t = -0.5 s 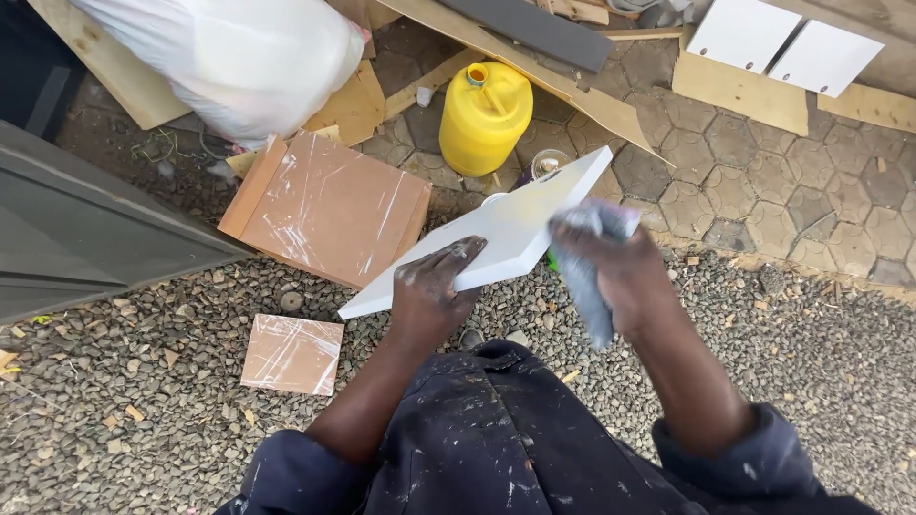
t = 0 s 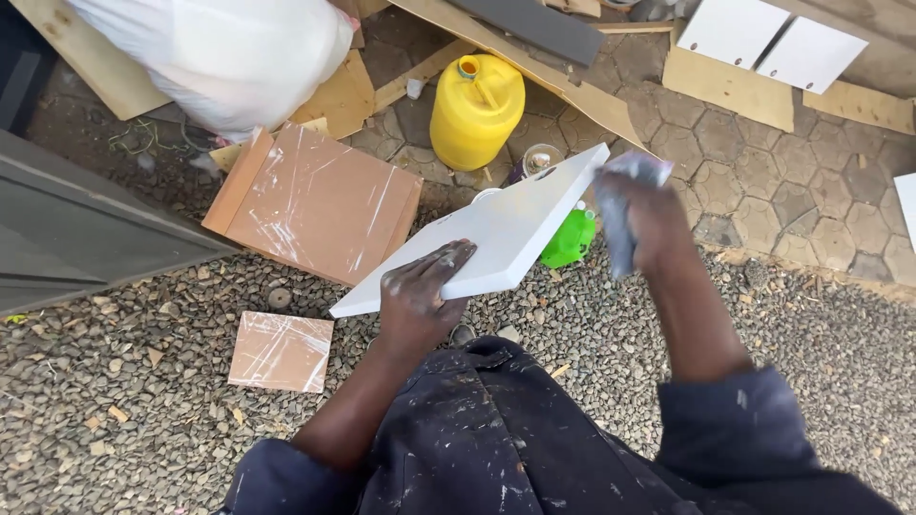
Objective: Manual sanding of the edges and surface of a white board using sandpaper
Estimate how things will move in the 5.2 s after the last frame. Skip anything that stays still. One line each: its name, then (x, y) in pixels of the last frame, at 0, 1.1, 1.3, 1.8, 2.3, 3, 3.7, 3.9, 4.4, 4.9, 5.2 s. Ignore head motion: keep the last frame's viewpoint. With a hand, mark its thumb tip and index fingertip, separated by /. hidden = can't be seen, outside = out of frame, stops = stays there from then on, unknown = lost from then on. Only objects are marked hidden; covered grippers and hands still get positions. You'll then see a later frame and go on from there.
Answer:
white board with two hinge holes: (477, 240) (466, 245) (466, 249) (425, 294) (427, 306) (412, 285) (464, 161) (473, 118) (483, 73) (487, 7) (468, 7)
grey folded sandpaper: (624, 207) (548, 220) (616, 152) (631, 218) (594, 240) (556, 222) (531, 173) (519, 130) (491, 67) stops
left hand: (469, 273)/(475, 246) (475, 264)/(471, 237) (465, 261)/(459, 235) (487, 267)/(487, 241) (489, 283)/(489, 254) (461, 259)/(455, 235) (467, 150)/(446, 146) (472, 123)/(450, 122) (476, 77)/(465, 67) outside outside
right hand: (594, 182)/(604, 185) (594, 246)/(564, 211) (626, 198)/(610, 166) (616, 193)/(632, 170) (570, 215)/(598, 221) (569, 195)/(562, 167) (556, 154)/(556, 161) (541, 111)/(538, 123) (514, 54)/(501, 51) (496, 7)/(490, 2) (483, 28)/(483, 14)

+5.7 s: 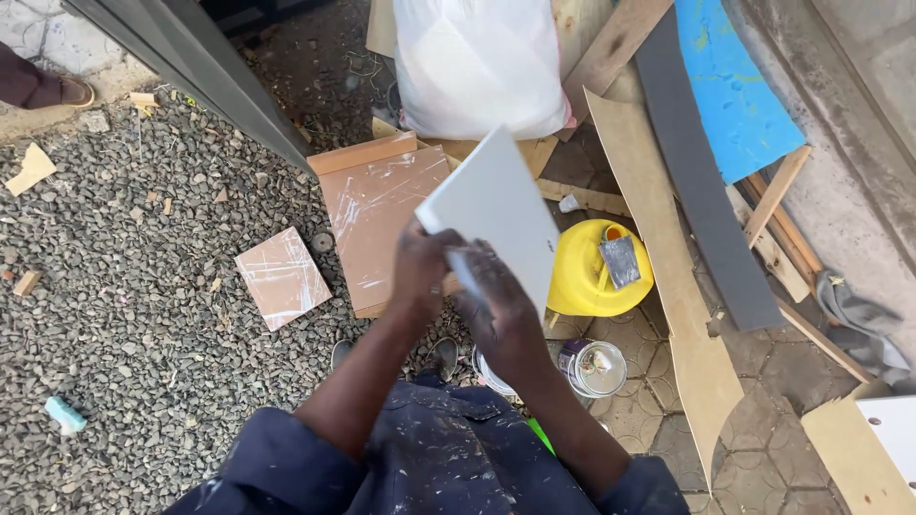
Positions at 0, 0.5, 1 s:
white board with two hinge holes: (494, 222) (486, 272) (430, 288)
left hand: (466, 245)/(456, 223) (346, 223)/(361, 200) (362, 254)/(331, 248)
right hand: (464, 295)/(466, 254) (619, 174)/(609, 198) (518, 254)/(525, 252)

